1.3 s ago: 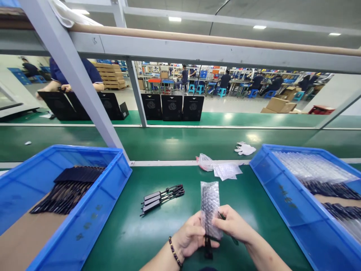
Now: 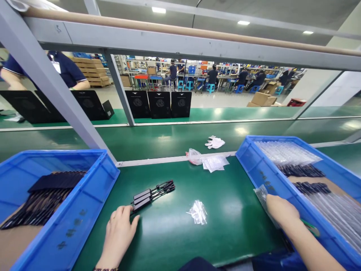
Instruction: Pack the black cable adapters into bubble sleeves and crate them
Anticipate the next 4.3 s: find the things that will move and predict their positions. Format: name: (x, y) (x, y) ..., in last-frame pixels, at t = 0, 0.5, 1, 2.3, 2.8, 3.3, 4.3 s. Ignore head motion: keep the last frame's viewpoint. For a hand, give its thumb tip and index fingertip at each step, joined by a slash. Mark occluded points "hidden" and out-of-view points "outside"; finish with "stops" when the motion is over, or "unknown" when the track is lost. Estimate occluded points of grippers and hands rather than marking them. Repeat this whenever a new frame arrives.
black cable adapter: (142, 205) (142, 206) (164, 202) (183, 207) (183, 209) (177, 204) (184, 199)
green-handled hand tool: (306, 225) (311, 229) (190, 220) (217, 211) (221, 209) (225, 208) hidden
empty clear bubble sleeve: (215, 163) (215, 163) (215, 163) (215, 163) (215, 163) (215, 163) (209, 178)
left hand: (137, 213)/(134, 210) (137, 213)/(136, 212) (162, 198)/(155, 182) (178, 198)/(188, 212) (178, 197)/(188, 209) (177, 197)/(180, 202) (186, 213)/(189, 204)
right hand: (272, 203)/(268, 207) (264, 196)/(266, 200) (186, 217)/(183, 216) (191, 198)/(194, 204) (188, 197)/(194, 207) (198, 203)/(204, 209) (220, 175)/(221, 179)

